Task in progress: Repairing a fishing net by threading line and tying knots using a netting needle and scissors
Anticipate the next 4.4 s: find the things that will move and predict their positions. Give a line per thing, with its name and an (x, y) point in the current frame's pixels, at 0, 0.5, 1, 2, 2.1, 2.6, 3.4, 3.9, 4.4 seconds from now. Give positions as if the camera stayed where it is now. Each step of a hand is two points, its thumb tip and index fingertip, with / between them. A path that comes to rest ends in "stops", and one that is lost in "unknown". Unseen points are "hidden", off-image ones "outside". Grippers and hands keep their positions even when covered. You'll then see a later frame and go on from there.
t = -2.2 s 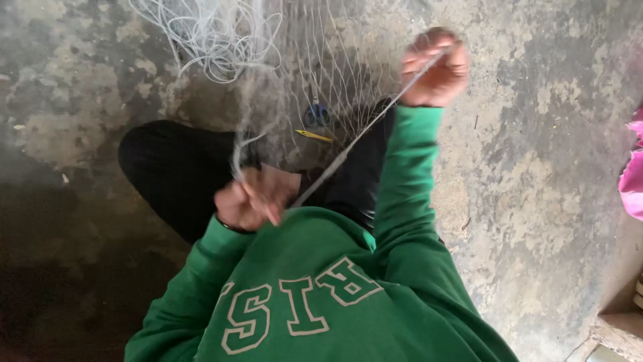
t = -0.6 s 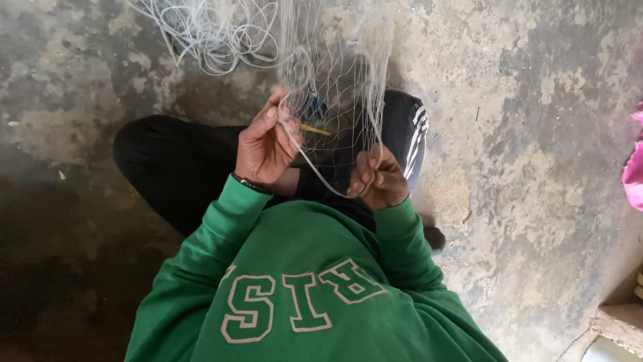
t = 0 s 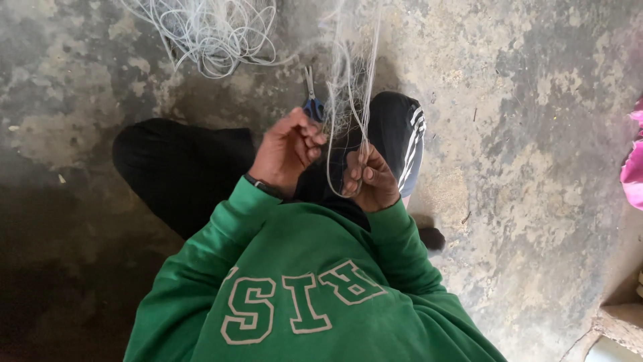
clear fishing net with white edge cord: (347, 75) (315, 74) (302, 70) (287, 70) (287, 70) (287, 72) (283, 74) stops
left hand: (297, 110)/(304, 125) (286, 107)/(285, 96) (298, 136)/(295, 139) (262, 126)/(264, 117) (259, 124)/(268, 129) (238, 145)/(244, 141) (205, 135)/(211, 142) (228, 144)/(228, 148) (211, 140)/(214, 142)
right hand: (366, 170)/(363, 159) (386, 169)/(383, 160) (407, 123)/(410, 125) (369, 138)/(376, 137) (365, 139)/(372, 129) (382, 130)/(370, 138) (403, 126)/(403, 130) (385, 131)/(378, 127) (398, 124)/(396, 129)

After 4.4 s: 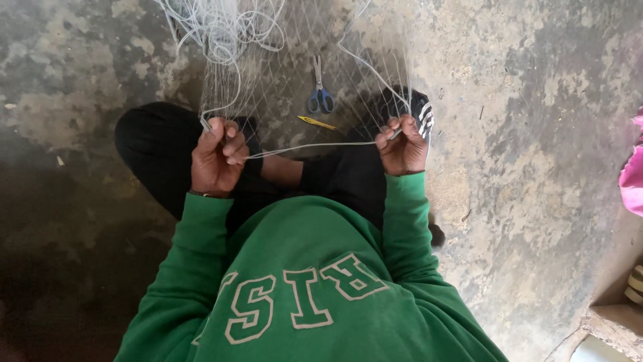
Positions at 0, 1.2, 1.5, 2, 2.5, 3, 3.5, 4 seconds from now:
left hand: (217, 127)/(220, 129) (282, 155)/(287, 150) (281, 156)/(285, 146) (284, 144)/(276, 143) (289, 153)/(280, 149) (271, 136)/(263, 133) (283, 149)/(288, 133) (271, 139)/(259, 149)
right hand: (406, 119)/(404, 124) (314, 149)/(313, 143) (310, 142)/(317, 139) (334, 102)/(302, 104) (323, 99)/(293, 102) (315, 143)/(330, 138) (305, 151)/(319, 146) (387, 93)/(384, 96)

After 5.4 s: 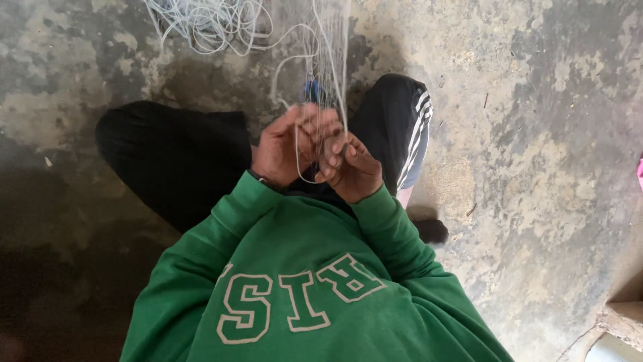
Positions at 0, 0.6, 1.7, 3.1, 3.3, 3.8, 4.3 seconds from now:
clear fishing net with white edge cord: (316, 65) (296, 62) (292, 66) (266, 66) stops
left hand: (291, 103)/(328, 111) (268, 123)/(274, 124) (261, 118)/(263, 135) (191, 170)/(208, 184) (131, 136)/(144, 138) (121, 128)/(137, 129) (130, 135)/(147, 138)
right hand: (349, 148)/(335, 149) (372, 115)/(381, 123) (388, 125)/(390, 130) (462, 37)/(443, 42) (521, 85)/(513, 90) (484, 121)/(475, 121) (473, 114)/(463, 112)

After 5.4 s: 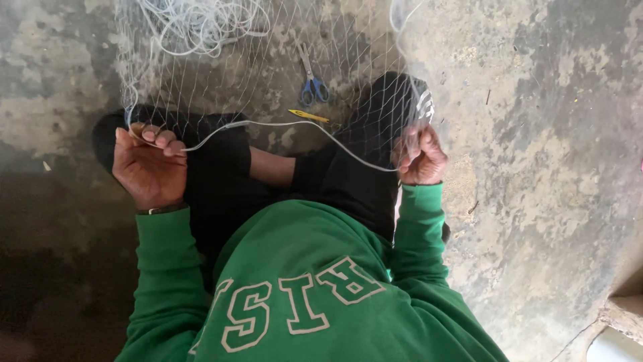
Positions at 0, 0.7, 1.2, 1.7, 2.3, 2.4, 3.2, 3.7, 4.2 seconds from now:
clear fishing net with white edge cord: (266, 65) (290, 59) (276, 65) (269, 67) (267, 66) (268, 66) (300, 54) (277, 64) (278, 70)
left hand: (121, 133)/(137, 133) (284, 159)/(298, 146) (181, 152)/(200, 149) (135, 148)/(148, 138) (134, 146)/(150, 138) (132, 145)/(148, 138) (209, 138)/(240, 129) (266, 159)/(281, 155) (296, 165)/(284, 155)
right hand: (424, 134)/(413, 133) (311, 156)/(308, 153) (394, 106)/(393, 102) (418, 122)/(408, 124) (422, 125)/(406, 132) (421, 126)/(405, 132) (329, 157)/(318, 156) (320, 140)/(312, 136) (296, 138)/(310, 151)

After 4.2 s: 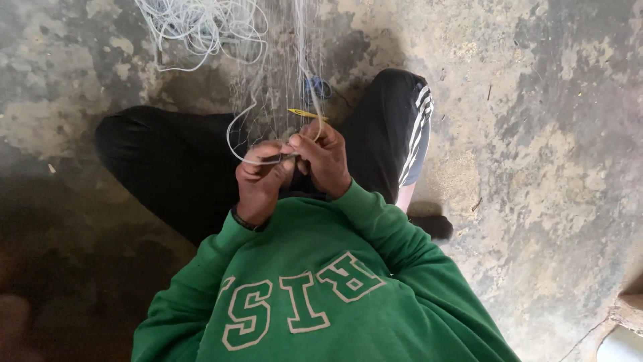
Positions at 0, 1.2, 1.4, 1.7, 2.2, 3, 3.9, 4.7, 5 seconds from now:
clear fishing net with white edge cord: (273, 70) (261, 67) (262, 66) (252, 60) (275, 69) (233, 74) (246, 83) (247, 69) (245, 68)
left hand: (293, 164)/(281, 155) (183, 148)/(175, 153) (183, 147)/(176, 150) (147, 143)/(149, 144) (255, 150)/(277, 151) (95, 166)/(114, 166) (109, 161)/(126, 162) stops
right hand: (292, 138)/(307, 150) (434, 104)/(428, 107) (438, 104)/(429, 103) (406, 126)/(395, 128) (299, 164)/(296, 163) (424, 89)/(417, 95) (406, 116)/(399, 123) (404, 120)/(396, 131) (404, 119)/(396, 131)

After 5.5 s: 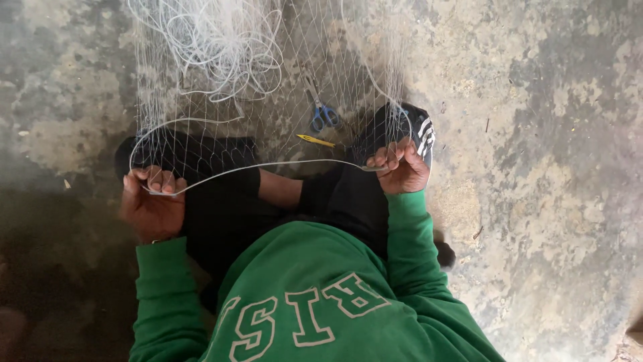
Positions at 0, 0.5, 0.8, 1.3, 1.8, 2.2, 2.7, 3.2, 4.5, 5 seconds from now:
clear fishing net with white edge cord: (266, 85) (289, 72) (288, 80) (277, 84) (276, 89) (267, 91) (277, 93) (275, 91) (271, 97) (314, 98)
left hand: (129, 178)/(143, 180) (250, 169)/(278, 170) (264, 171)/(281, 168) (233, 187)/(247, 191) (198, 176)/(214, 182) (139, 167)/(158, 170) (285, 179)/(291, 155) (213, 191)/(232, 194) (161, 168)/(153, 141) (291, 180)/(309, 167)
right hand: (409, 150)/(400, 157) (313, 172)/(309, 176) (303, 187)/(297, 181) (351, 128)/(347, 128) (423, 123)/(414, 124) (380, 149)/(379, 147) (301, 182)/(300, 173) (404, 97)/(389, 96) (388, 152)/(388, 144) (320, 183)/(326, 177)

